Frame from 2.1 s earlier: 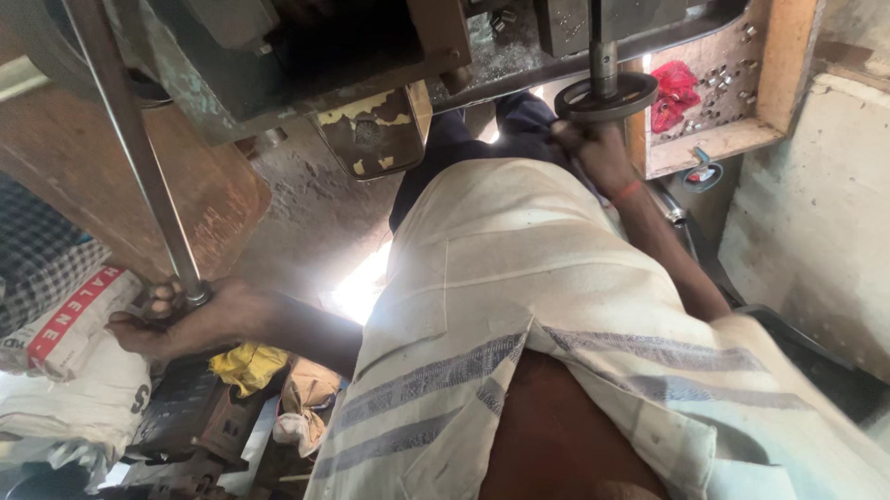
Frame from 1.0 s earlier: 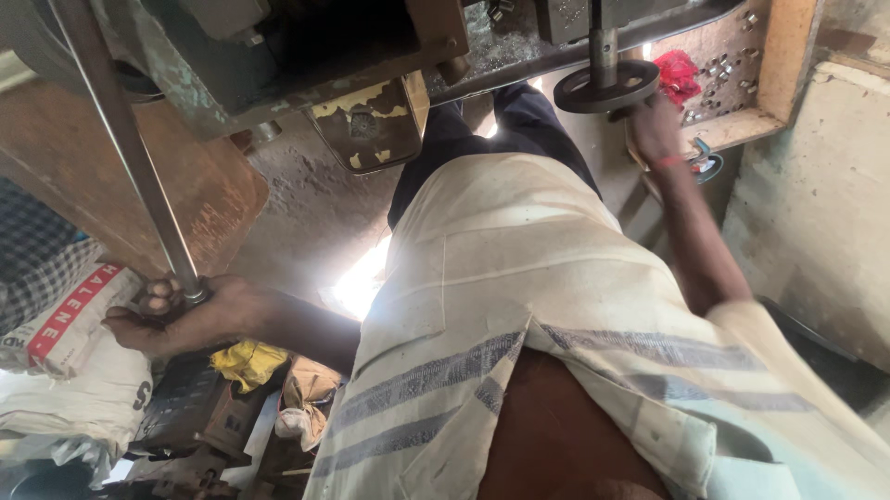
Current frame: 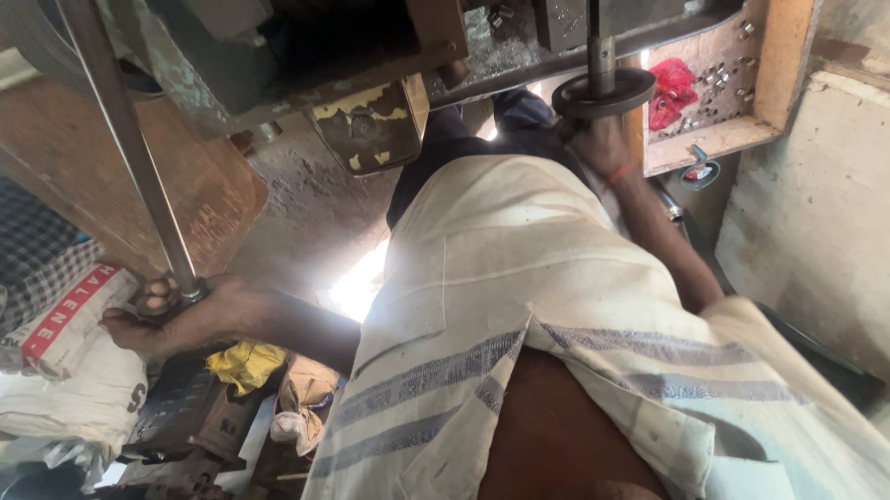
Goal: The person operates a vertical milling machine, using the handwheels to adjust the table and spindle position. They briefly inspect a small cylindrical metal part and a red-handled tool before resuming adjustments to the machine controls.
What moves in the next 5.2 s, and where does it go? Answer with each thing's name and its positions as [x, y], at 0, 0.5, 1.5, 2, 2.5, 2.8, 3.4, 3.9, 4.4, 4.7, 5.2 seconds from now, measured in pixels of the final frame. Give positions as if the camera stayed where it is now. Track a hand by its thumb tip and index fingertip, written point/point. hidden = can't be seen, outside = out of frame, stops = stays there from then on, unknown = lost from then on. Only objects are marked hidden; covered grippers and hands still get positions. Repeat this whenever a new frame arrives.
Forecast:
left hand: [106, 332]/[143, 315] [107, 331]/[141, 317] [140, 340]/[121, 313] [104, 331]/[137, 313] [104, 330]/[142, 317] [103, 331]/[144, 319] [103, 328]/[142, 318] [106, 335]/[117, 308] [106, 330]/[142, 316] [104, 330]/[141, 318] [101, 328]/[127, 309]
right hand: [585, 115]/[581, 106] [690, 64]/[631, 80] [576, 99]/[568, 90] [610, 104]/[602, 91] [682, 78]/[626, 96] [689, 68]/[640, 109] [610, 119]/[594, 125] [559, 117]/[573, 122] [589, 104]/[581, 112] [686, 73]/[625, 84] [567, 105]/[569, 115]

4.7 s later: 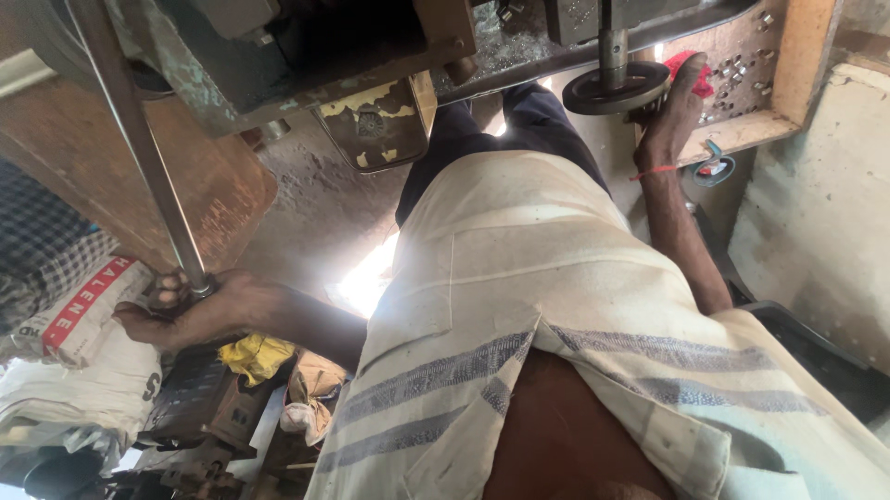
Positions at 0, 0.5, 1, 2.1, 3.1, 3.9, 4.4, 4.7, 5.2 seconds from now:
left hand: [118, 322]/[154, 311] [115, 321]/[140, 302] [156, 329]/[139, 306] [119, 321]/[154, 307] [128, 325]/[124, 293] [118, 319]/[156, 309] [118, 320]/[152, 310] [122, 319]/[148, 305] [140, 328]/[126, 299]
right hand: [701, 66]/[638, 78] [578, 99]/[580, 109] [585, 122]/[578, 117] [698, 69]/[642, 79] [602, 125]/[596, 131] [605, 103]/[602, 89] [699, 61]/[638, 72] [674, 76]/[631, 89] [622, 110]/[608, 112]

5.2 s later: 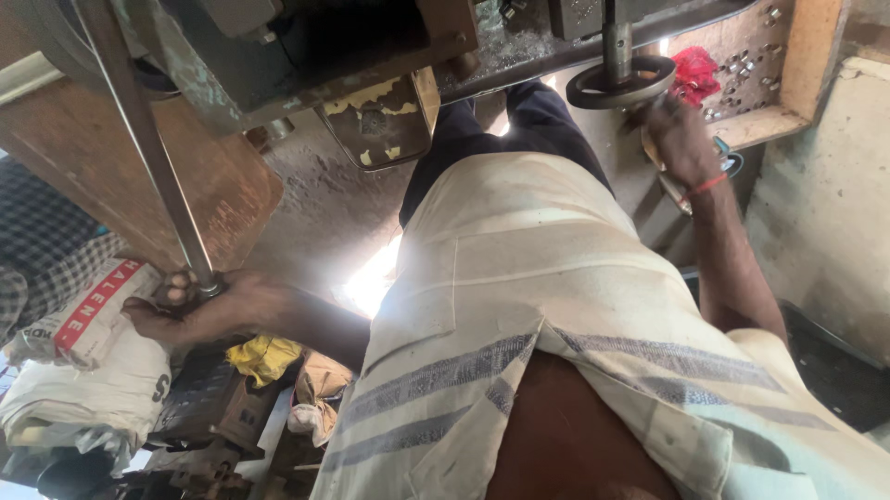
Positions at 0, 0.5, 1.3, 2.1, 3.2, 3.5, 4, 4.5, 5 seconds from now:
left hand: [149, 328]/[135, 300] [130, 320]/[142, 298] [130, 325]/[155, 308] [125, 317]/[158, 306] [125, 318]/[158, 307] [125, 318]/[163, 308] [128, 321]/[152, 301] [154, 331]/[139, 306] [126, 325]/[162, 309]
right hand: [627, 106]/[613, 109] [574, 103]/[578, 103] [706, 61]/[645, 75] [641, 91]/[628, 101] [616, 91]/[603, 107] [707, 57]/[644, 70] [588, 97]/[580, 109] [589, 110]/[585, 107] [624, 106]/[607, 92]

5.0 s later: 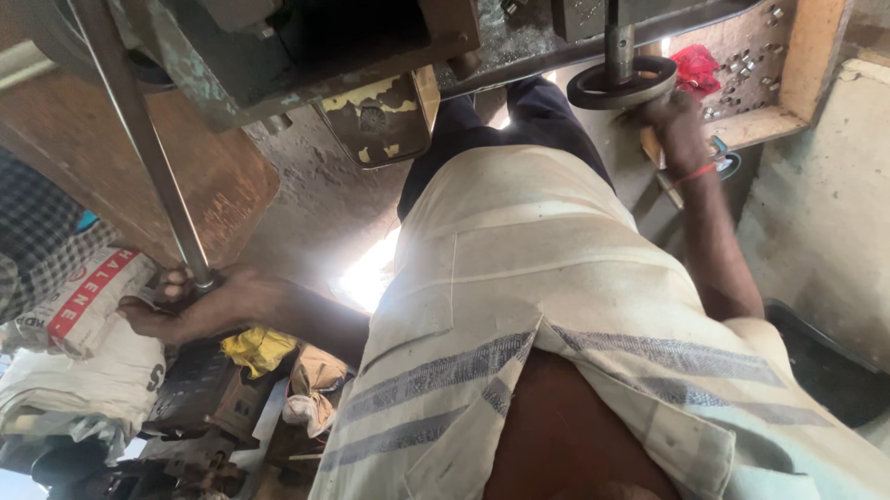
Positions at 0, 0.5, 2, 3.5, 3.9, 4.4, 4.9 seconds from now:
left hand: [120, 318]/[157, 302] [129, 317]/[131, 293] [123, 317]/[155, 303] [124, 313]/[145, 298] [144, 313]/[134, 287] [123, 311]/[149, 302] [127, 315]/[124, 295]
right hand: [623, 104]/[607, 90] [696, 75]/[641, 79] [585, 106]/[585, 102] [603, 97]/[602, 98] [585, 105]/[584, 97] [628, 98]/[617, 85] [707, 72]/[648, 76]

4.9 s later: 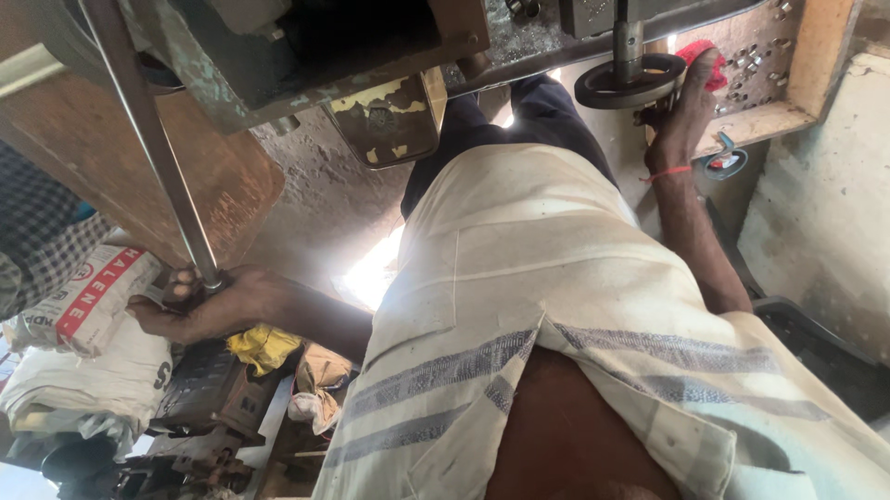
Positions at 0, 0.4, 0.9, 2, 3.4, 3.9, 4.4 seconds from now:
left hand: [137, 315]/[133, 295] [137, 312]/[135, 293] [127, 309]/[155, 297] [126, 314]/[158, 303] [156, 317]/[147, 294] [125, 317]/[143, 295] [135, 316]/[137, 291]
right hand: [715, 69]/[654, 73] [731, 54]/[663, 70] [616, 89]/[607, 95] [598, 106]/[598, 85] [594, 119]/[592, 104] [626, 106]/[608, 102] [700, 73]/[647, 79]

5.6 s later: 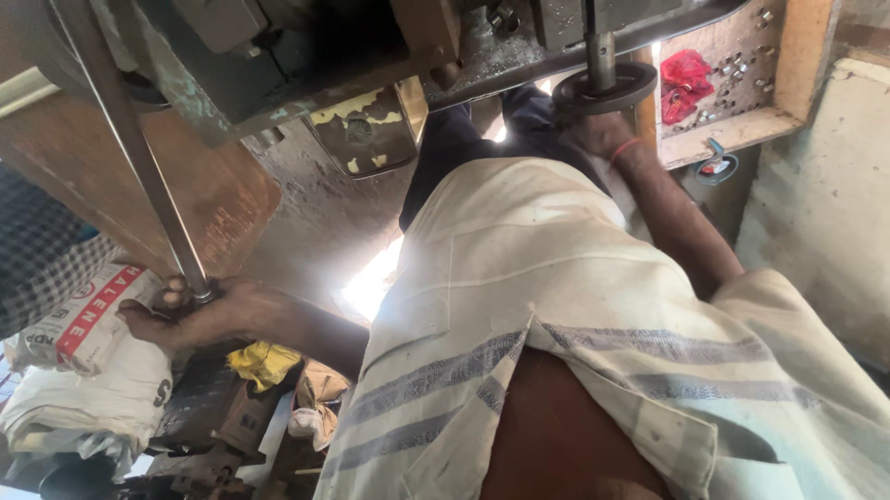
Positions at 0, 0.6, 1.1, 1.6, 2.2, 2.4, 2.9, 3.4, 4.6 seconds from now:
dark metal handwheel: [605, 89] [588, 78] [597, 85] [597, 85] hidden hidden hidden hidden hidden
long steel lever with ball end: [133, 144] [174, 139] [198, 138] [258, 153] [283, 46] [276, 33] [282, 41] [316, 67] [316, 67]
small hollow metal cylinder: hidden hidden hidden hidden hidden outside [575, 2] [559, 20] [528, 62]
left hand: [131, 316]/[145, 301] [217, 248]/[194, 230] [261, 235]/[228, 212] [295, 214]/[273, 193] [329, 148]/[300, 129] [329, 148]/[300, 124] [305, 157]/[289, 135] [221, 272]/[211, 275] unknown
right hand: [572, 118]/[571, 108] [594, 88]/[601, 78] outside unknown

